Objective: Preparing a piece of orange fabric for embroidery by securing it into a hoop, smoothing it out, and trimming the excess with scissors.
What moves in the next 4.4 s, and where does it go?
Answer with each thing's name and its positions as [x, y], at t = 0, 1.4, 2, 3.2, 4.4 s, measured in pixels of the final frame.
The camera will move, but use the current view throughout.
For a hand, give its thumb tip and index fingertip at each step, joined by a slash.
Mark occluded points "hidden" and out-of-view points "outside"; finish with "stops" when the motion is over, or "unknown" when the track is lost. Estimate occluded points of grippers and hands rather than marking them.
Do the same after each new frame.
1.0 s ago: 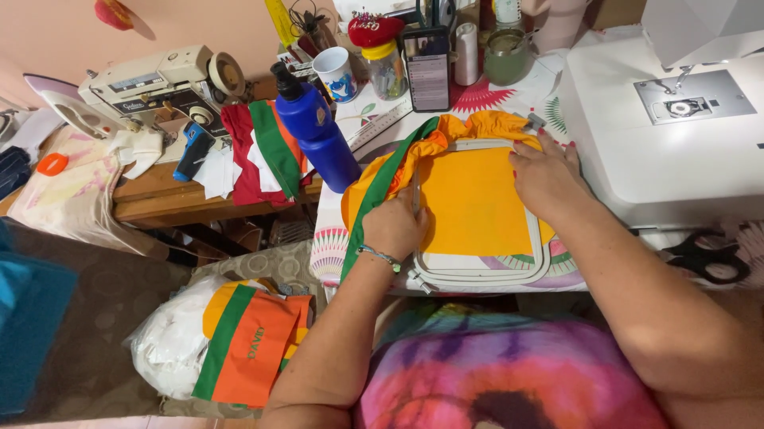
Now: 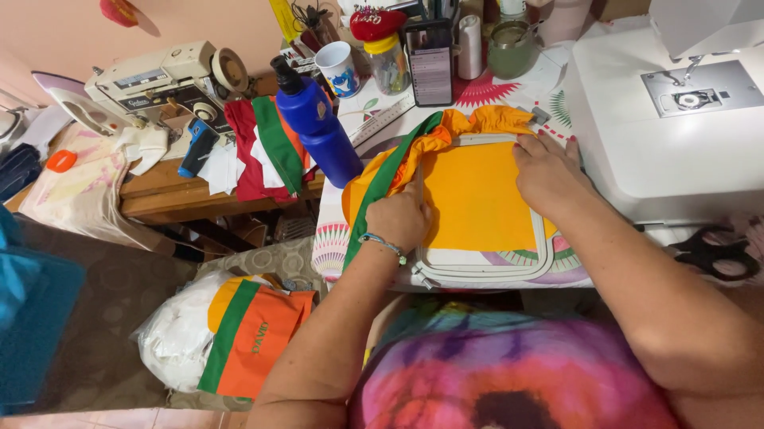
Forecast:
left hand: [432, 205]/[416, 189] [423, 160]/[420, 152] [423, 162]/[415, 155] [413, 198]/[417, 180] [424, 273]/[410, 230]
right hand: [529, 164]/[515, 143] [526, 167]/[514, 148] [523, 166]/[515, 146] [529, 173]/[516, 148] [500, 295]/[489, 272]

